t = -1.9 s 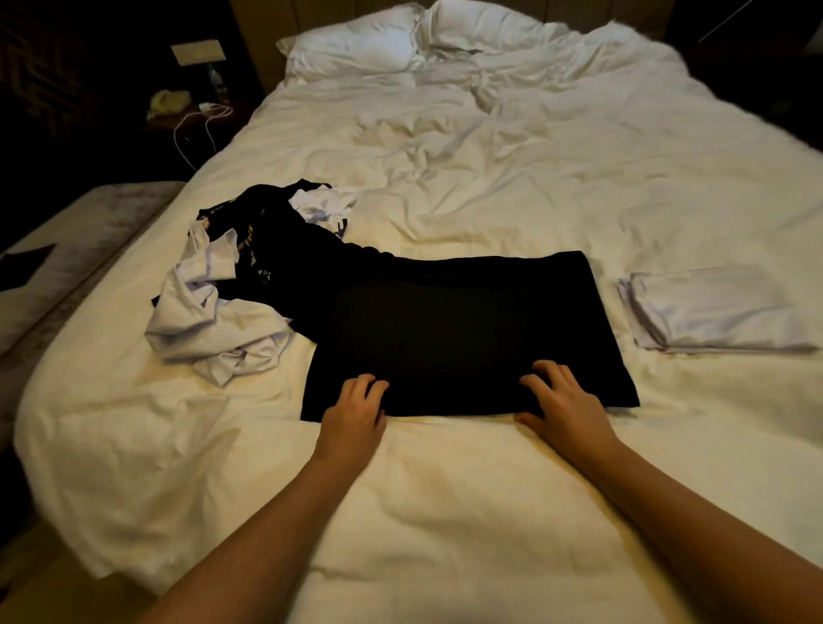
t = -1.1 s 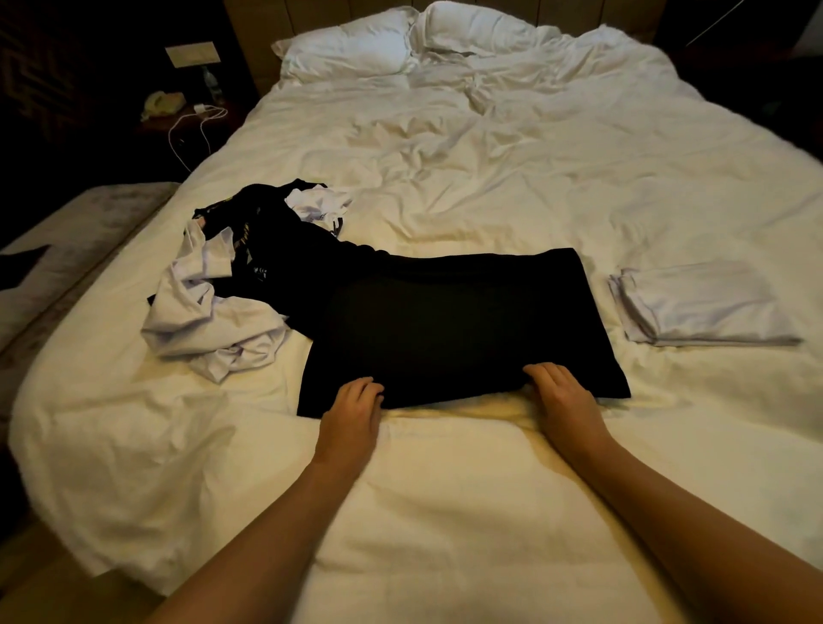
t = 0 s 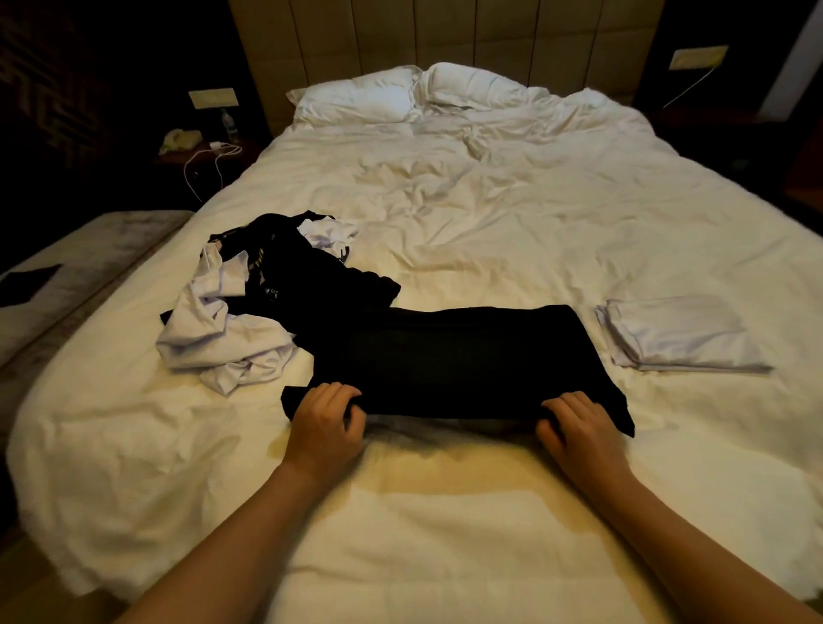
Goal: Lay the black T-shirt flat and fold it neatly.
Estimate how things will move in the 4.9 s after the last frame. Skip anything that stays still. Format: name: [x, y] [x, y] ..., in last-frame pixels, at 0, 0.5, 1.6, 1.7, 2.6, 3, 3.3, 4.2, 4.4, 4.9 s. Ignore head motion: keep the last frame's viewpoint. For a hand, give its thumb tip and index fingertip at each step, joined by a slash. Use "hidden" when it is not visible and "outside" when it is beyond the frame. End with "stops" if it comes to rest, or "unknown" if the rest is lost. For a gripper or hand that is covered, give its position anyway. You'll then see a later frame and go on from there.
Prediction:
plain black folded T-shirt: [457, 364] [458, 351] [458, 346] [456, 349] [456, 349] [456, 349] [456, 349] [451, 344] [458, 341] [487, 337]
left hand: [351, 401]/[355, 398] [368, 333]/[367, 333] [446, 315]/[441, 305] [446, 324]/[435, 306] [384, 338]/[364, 315] [405, 336]/[381, 309] [467, 344]/[449, 314] [577, 332]/[569, 329] [589, 320]/[575, 322] [595, 277]/[589, 285]
right hand: [546, 414]/[547, 406] [523, 329]/[541, 341] [442, 327]/[445, 303] [442, 335]/[443, 305] [510, 329]/[531, 308] [523, 325]/[540, 308] [545, 340]/[581, 330] [574, 358]/[580, 369] [587, 349]/[590, 357] [595, 317]/[605, 315]

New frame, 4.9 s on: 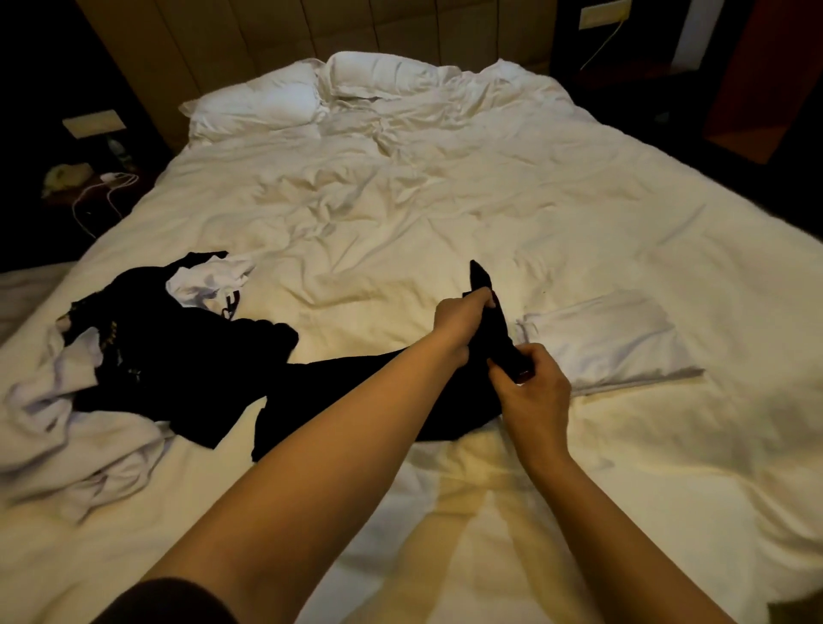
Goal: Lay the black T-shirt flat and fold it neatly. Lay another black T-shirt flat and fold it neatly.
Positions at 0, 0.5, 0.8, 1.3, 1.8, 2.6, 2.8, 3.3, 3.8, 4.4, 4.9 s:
plain black folded T-shirt: [386, 392] [382, 385] [376, 398] [372, 398] [373, 398] [477, 320] [519, 304] [550, 289] [537, 297] [574, 275] [574, 275]
left hand: [492, 305]/[489, 315] [344, 345]/[341, 350] [295, 384]/[277, 357] [299, 392]/[253, 393] [291, 406]/[280, 405] [414, 332]/[401, 311] [468, 309]/[452, 291] [516, 279]/[493, 272] [511, 288]/[479, 279] [398, 283]/[372, 253] [209, 350]/[181, 323]
right hand: [493, 362]/[503, 358] [329, 408]/[338, 399] [282, 438]/[288, 425] [275, 431]/[293, 433] [388, 380]/[398, 394] [525, 286]/[523, 285] [581, 265]/[574, 266] [614, 241]/[613, 237] [596, 256]/[615, 242] [458, 270]/[470, 236] [254, 325]/[267, 285]

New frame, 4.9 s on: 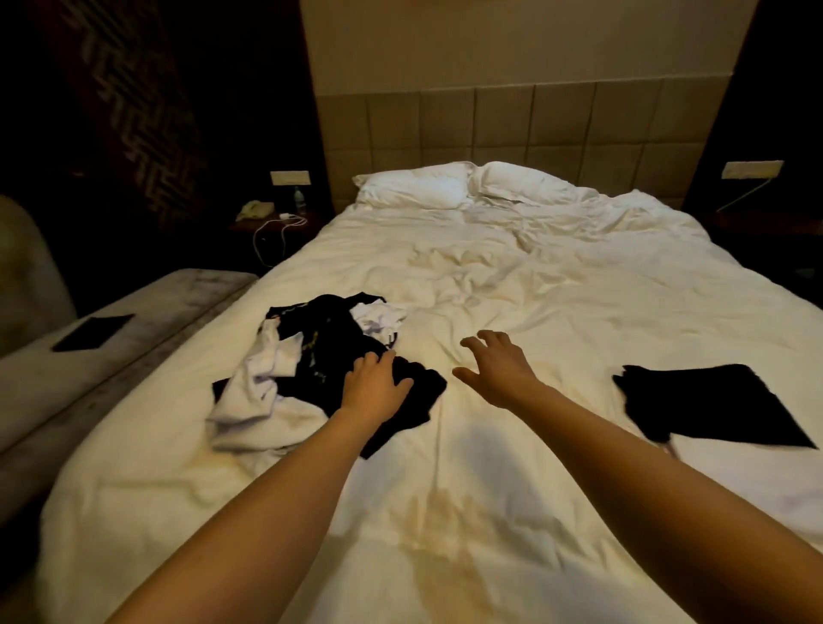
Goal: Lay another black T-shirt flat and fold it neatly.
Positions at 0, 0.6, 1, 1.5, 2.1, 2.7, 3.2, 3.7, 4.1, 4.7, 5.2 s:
black T-shirt with green DESU print: [379, 386] [379, 386] [370, 392] [369, 392] [422, 387] [463, 416] [462, 431] [419, 437] [396, 432] [425, 377] [485, 448]
left hand: [410, 375]/[389, 348] [338, 399]/[329, 382] [349, 401]/[339, 379] [341, 387]/[338, 383] [399, 359]/[397, 353] [462, 334]/[468, 336] [460, 363]/[471, 360] [359, 397]/[325, 373] [338, 390]/[324, 384] [289, 336]/[278, 337] [415, 398]/[414, 396]
right hand: [455, 367]/[465, 338] [366, 392]/[382, 364] [373, 397]/[386, 369] [400, 362]/[400, 371] [461, 351]/[439, 351] [493, 359]/[490, 351] [473, 374]/[473, 378] [433, 396]/[435, 374] [408, 416]/[415, 419] [474, 332]/[461, 328] [515, 400]/[518, 425]

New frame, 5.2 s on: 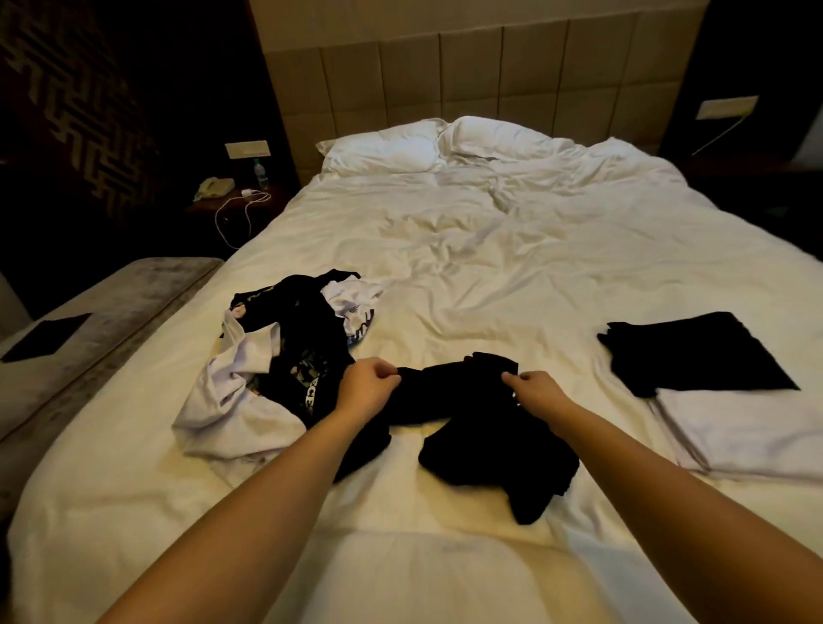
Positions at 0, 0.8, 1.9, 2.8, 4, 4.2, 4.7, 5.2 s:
black T-shirt with green DESU print: [476, 425] [512, 412] [483, 431] [480, 406] [477, 379] [461, 396] [471, 416] [450, 413]
left hand: [398, 379]/[397, 377] [462, 313]/[458, 323] [425, 394]/[424, 381] [500, 289]/[512, 325] [409, 254]/[400, 271] [381, 303]/[372, 316] [493, 354]/[484, 357] [404, 373]/[396, 352]
right hand: [503, 372]/[509, 397] [572, 349]/[569, 358] [529, 403]/[548, 406] [535, 306]/[518, 299] [532, 313]/[546, 330] [560, 367]/[564, 372] [487, 333]/[477, 316] [496, 399]/[504, 413]

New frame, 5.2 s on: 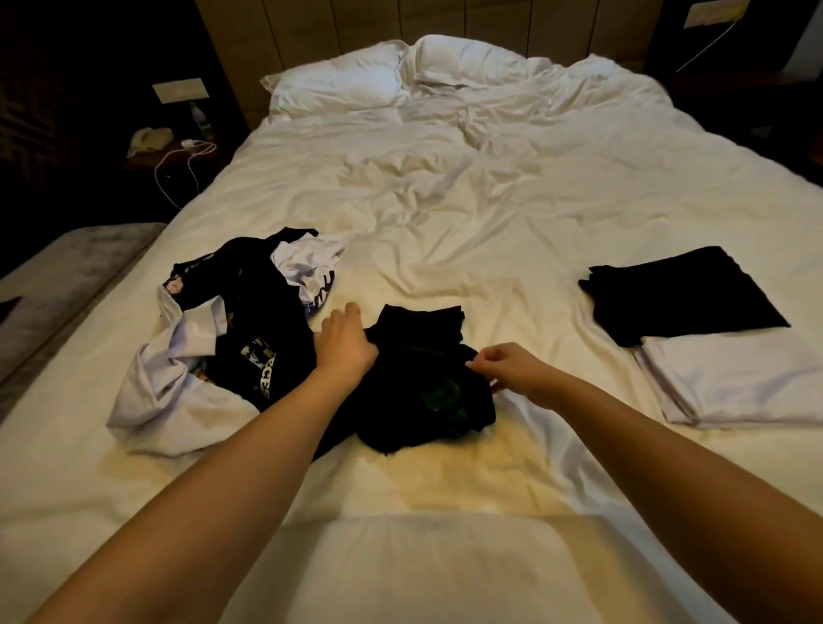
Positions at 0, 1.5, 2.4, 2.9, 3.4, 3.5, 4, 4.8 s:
black T-shirt with green DESU print: [418, 383] [395, 346] [414, 368] [395, 360] [369, 375] [370, 378] [365, 374] [366, 351]
left hand: [366, 343]/[355, 321] [369, 85]/[370, 118] [412, 240]/[407, 256] [345, 195]/[355, 196] [340, 174]/[338, 186] [351, 184]/[350, 197] [333, 190]/[335, 206] [299, 152]/[303, 171]
right hand: [468, 365]/[477, 379] [421, 182]/[453, 206] [424, 216]/[429, 238] [492, 277]/[486, 278] [446, 260]/[449, 258] [403, 273]/[401, 257] [401, 285]/[408, 280] [457, 307]/[453, 310]

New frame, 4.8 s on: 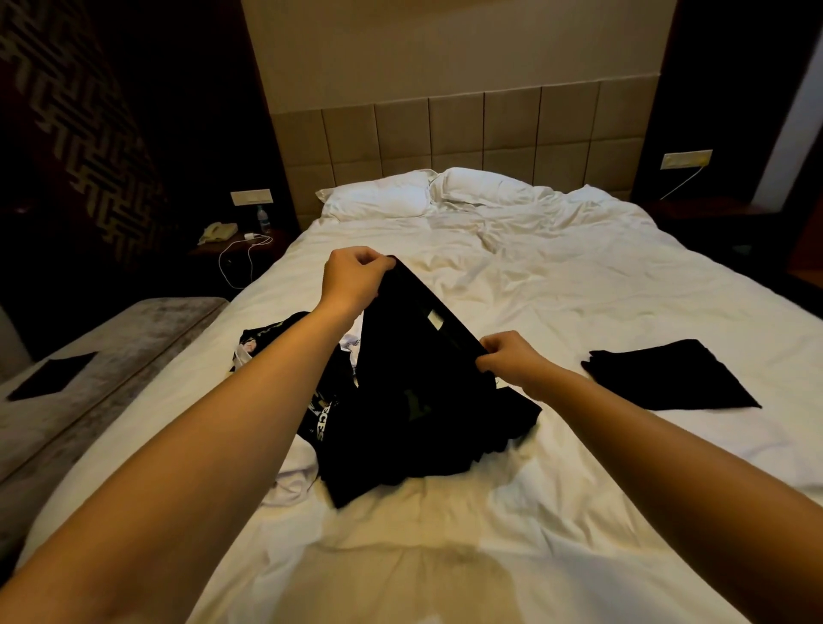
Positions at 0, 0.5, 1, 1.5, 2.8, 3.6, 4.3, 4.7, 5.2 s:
black T-shirt with green DESU print: [418, 392] [428, 387] [460, 356] [452, 233] [468, 285] [476, 508] [475, 507] [470, 508] [470, 497]
left hand: [388, 257]/[391, 269] [364, 283]/[371, 287] [360, 233]/[371, 242] [325, 48]/[339, 57] [325, 124]/[336, 118] [375, 333]/[392, 340] [376, 380]/[368, 395] [386, 378]/[388, 383] [397, 386]/[395, 386]
right hand: [484, 366]/[481, 368] [521, 309]/[512, 314] [542, 237]/[535, 232] [554, 7]/[562, 5] [606, 79]/[594, 91] [584, 326]/[582, 357] [548, 377]/[551, 389] [525, 381]/[521, 386] [519, 389]/[528, 377]

